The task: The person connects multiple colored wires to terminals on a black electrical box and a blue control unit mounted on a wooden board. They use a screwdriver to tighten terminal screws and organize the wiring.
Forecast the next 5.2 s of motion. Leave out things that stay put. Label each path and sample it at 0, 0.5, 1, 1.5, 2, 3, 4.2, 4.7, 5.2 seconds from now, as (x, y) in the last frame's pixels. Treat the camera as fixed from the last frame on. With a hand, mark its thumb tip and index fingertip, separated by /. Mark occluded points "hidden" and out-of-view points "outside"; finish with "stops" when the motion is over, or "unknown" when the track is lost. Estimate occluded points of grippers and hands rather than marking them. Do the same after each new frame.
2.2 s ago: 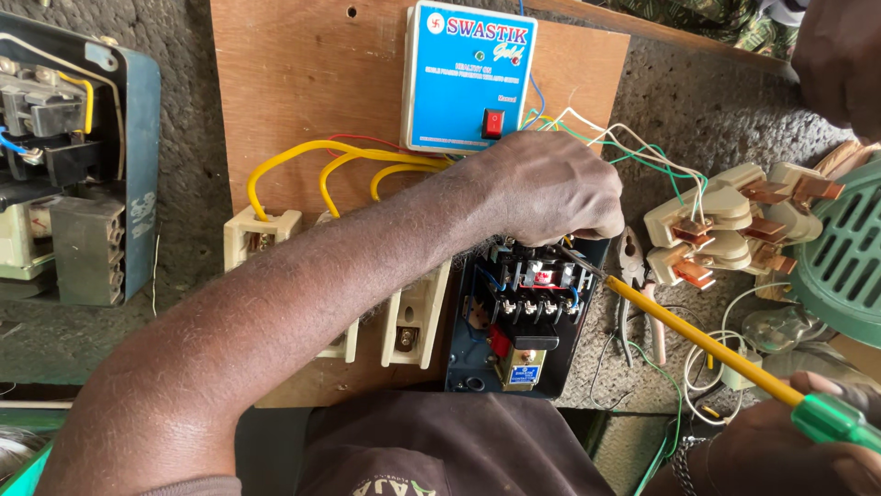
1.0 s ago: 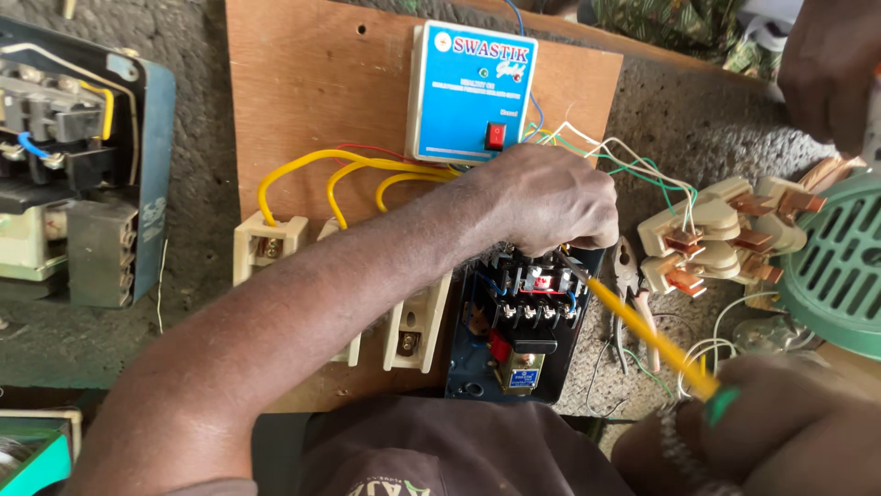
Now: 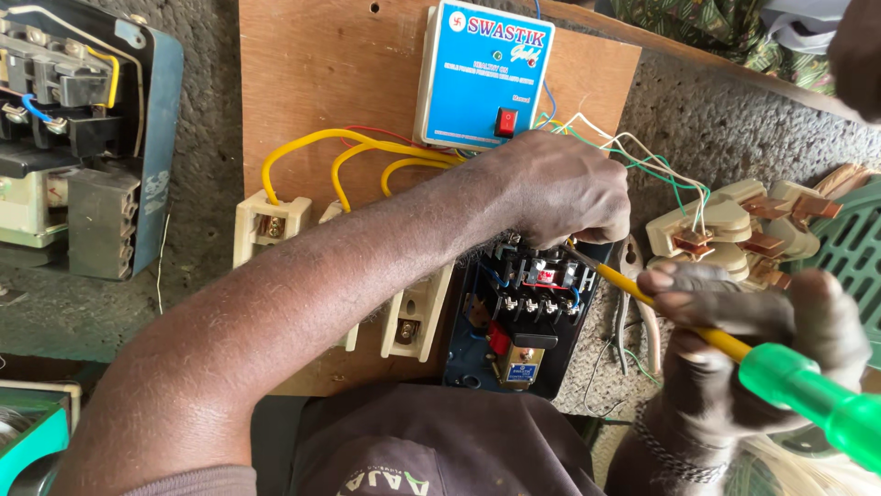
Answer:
screwdriver with yellow shaft and green handle: (723, 342) (728, 343) (734, 340) (735, 341) (768, 375) (607, 224) stops
thin yellow wire: (557, 124) (555, 124) (550, 122) (550, 121) (553, 124) (584, 148) (579, 138) (578, 144) (577, 146)
left hand: (563, 226)/(574, 238) (563, 224)/(568, 235) (568, 220)/(565, 233) (565, 222)/(566, 234) (564, 222)/(563, 234) (563, 234)/(557, 237) (592, 213)/(546, 222) (563, 225)/(553, 231) (541, 223)/(547, 228)
right hand: (759, 350)/(788, 289) (671, 334)/(677, 279) (666, 330)/(701, 275) (663, 349)/(688, 286) (738, 333)/(736, 292) (578, 294)/(593, 246) (574, 288)/(584, 245) (556, 299)/(578, 249) (548, 303)/(577, 241)

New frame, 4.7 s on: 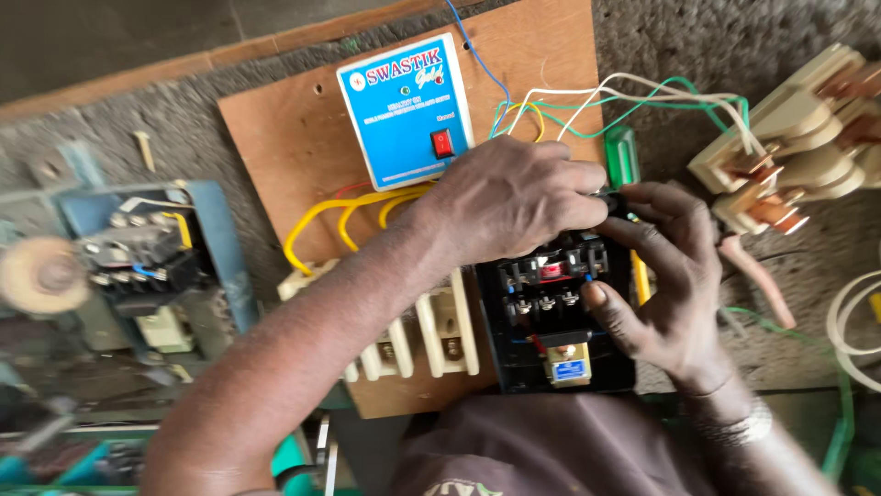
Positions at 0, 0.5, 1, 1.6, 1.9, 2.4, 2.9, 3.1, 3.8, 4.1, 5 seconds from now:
thin yellow wire: (538, 124) (548, 121) (521, 154) (515, 156) (511, 162) (506, 145) (506, 145) (506, 145) (523, 112) (532, 120) (534, 112)
left hand: (573, 203)/(563, 214) (556, 206)/(562, 210) (467, 203)/(468, 203) (496, 175)/(487, 169) (489, 173)/(492, 154) (480, 184)/(475, 183) (469, 185)/(455, 208) (543, 214)/(522, 235) (566, 201)/(551, 216) (593, 212)/(548, 219) (600, 197)/(552, 205)
right hand: (582, 287)/(601, 222) (572, 294)/(591, 216) (575, 234)/(582, 210) (598, 220)/(604, 199) (599, 217)/(599, 188) (602, 233)/(593, 207) (570, 288)/(587, 223) (566, 284)/(591, 210) (579, 299)/(577, 220) (630, 272)/(594, 214) (592, 299)/(583, 214)

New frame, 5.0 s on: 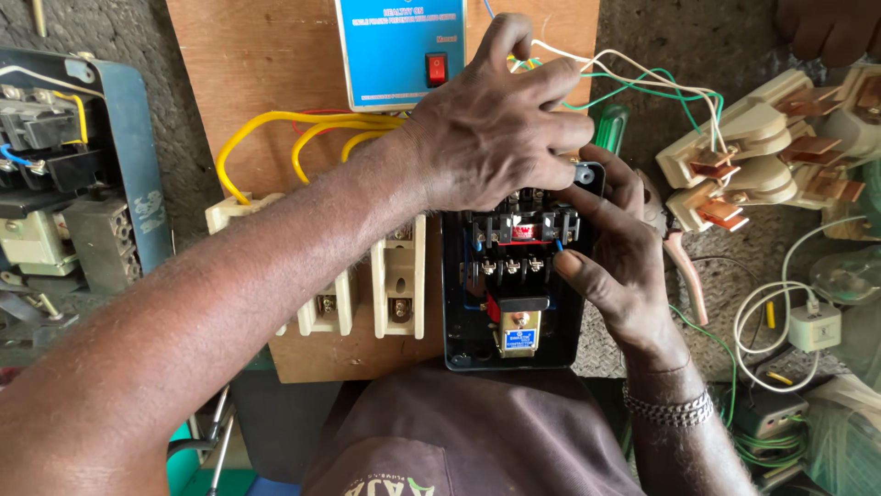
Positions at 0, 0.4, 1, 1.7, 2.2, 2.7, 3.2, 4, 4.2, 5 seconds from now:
thin yellow wire: (530, 66) (530, 64) (530, 62) (531, 72) (537, 77) (533, 67) (529, 64) (497, 113) stops
left hand: (576, 170)/(526, 173) (574, 159)/(533, 168) (566, 162)/(545, 181) (556, 165)/(516, 176) (556, 166)/(517, 184) (559, 162)/(525, 171) (558, 170)/(537, 175) (390, 155)/(384, 146) (389, 160)/(390, 147) (446, 150)/(435, 142)
right hand: (557, 266)/(555, 186) (540, 253)/(553, 180) (547, 271)/(559, 187) (546, 283)/(552, 191) (565, 267)/(585, 186) (548, 262)/(575, 183) (537, 277)/(552, 193) (530, 281)/(555, 183) stops

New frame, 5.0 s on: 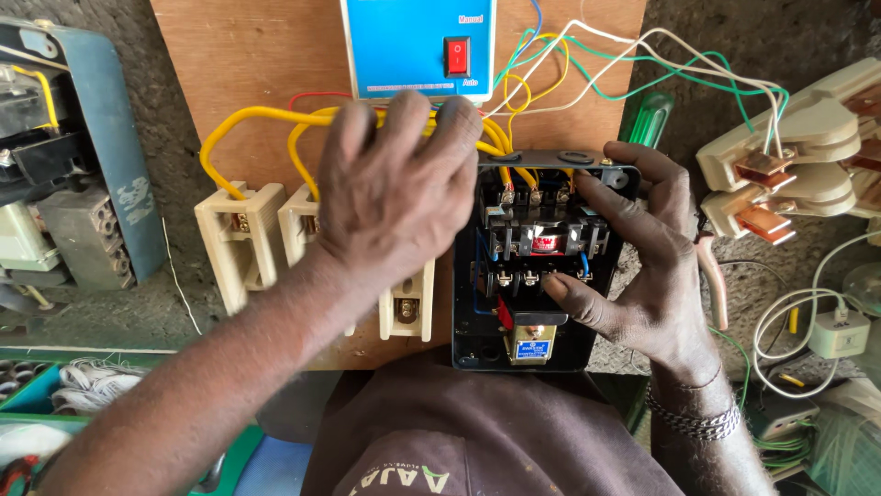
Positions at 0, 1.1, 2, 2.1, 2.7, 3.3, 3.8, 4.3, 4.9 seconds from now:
thin yellow wire: (523, 105) (523, 102) (524, 98) (559, 68) (559, 73) (562, 71) (559, 47) stops
left hand: (461, 140)/(449, 132) (460, 148)/(424, 166) (531, 165)/(522, 176) (548, 161)/(522, 180) (554, 150)/(524, 169) (568, 154)/(556, 161) (584, 183)/(561, 179) (580, 182)/(542, 179) (552, 172)/(548, 182)
right hand: (547, 294)/(578, 180) (555, 293)/(577, 182) (545, 296)/(572, 179) (543, 297)/(570, 180) (546, 294)/(569, 180) (557, 300)/(573, 188) (637, 254)/(584, 194) (681, 252)/(587, 198) (616, 239)/(571, 185)

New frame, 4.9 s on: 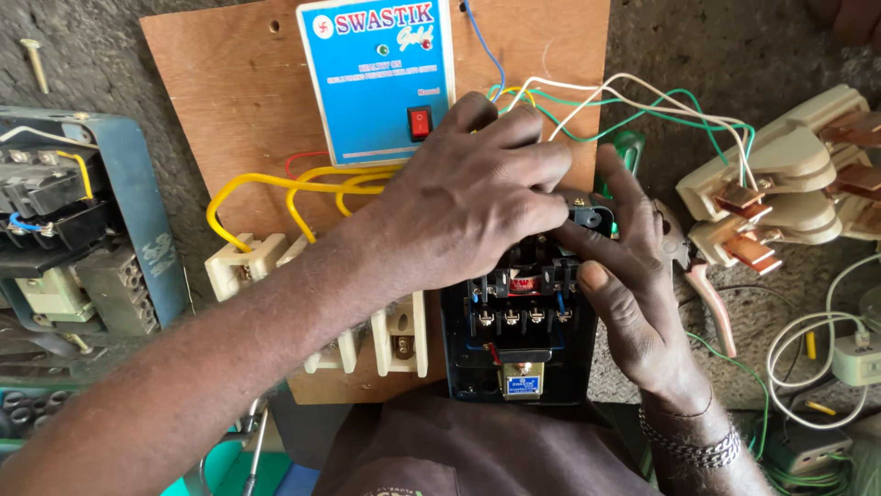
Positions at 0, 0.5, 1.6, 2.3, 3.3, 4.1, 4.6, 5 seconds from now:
thin yellow wire: (529, 99) (503, 149) (526, 149) (511, 148) (511, 148) (500, 150) stops
left hand: (531, 213)/(527, 222) (444, 183)/(426, 192) (450, 192)/(460, 178) (458, 194)/(471, 162) (443, 189)/(460, 170) (476, 216)/(480, 201) (468, 204)/(481, 186) (463, 204)/(480, 185)
right hand: (588, 279)/(551, 223) (551, 240)/(561, 215) (592, 249)/(573, 203) (513, 283)/(558, 216) (509, 305)/(549, 221) (541, 236)/(503, 188) (541, 254)/(503, 180) (535, 263)/(531, 154)

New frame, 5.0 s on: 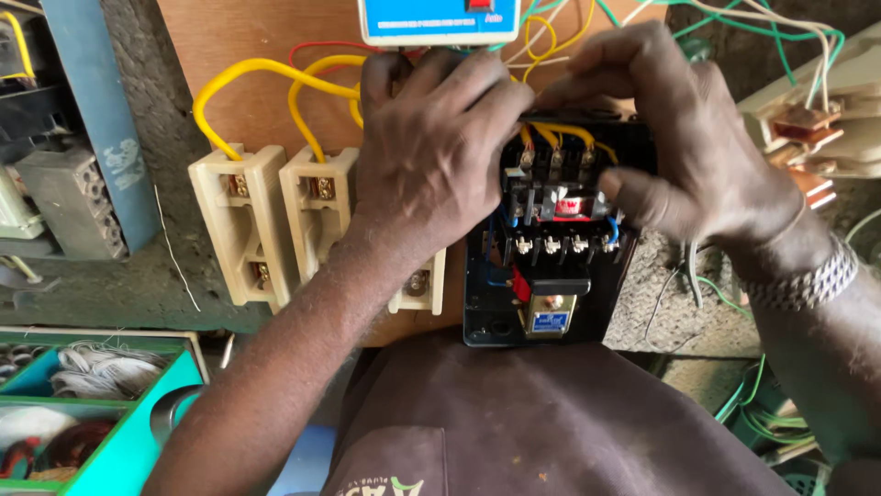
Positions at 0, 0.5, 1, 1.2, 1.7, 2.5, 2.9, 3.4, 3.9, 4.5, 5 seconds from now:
left hand: (489, 125)/(514, 101) (492, 118)/(510, 102) (498, 107)/(514, 99) (498, 119)/(514, 99) (492, 144)/(519, 109) (490, 120)/(513, 117) (474, 121)/(521, 108) (489, 105)/(531, 101) (487, 115)/(521, 100) (489, 119)/(513, 102) (475, 57)/(461, 69)
right hand: (594, 176)/(590, 53) (582, 198)/(576, 80) (608, 135)/(573, 49) (602, 144)/(597, 38) (593, 190)/(587, 70) (633, 121)/(621, 69) (621, 179)/(583, 90) (620, 135)/(566, 80) (633, 85)/(595, 25) (628, 112)/(584, 70) (576, 106)/(562, 89)

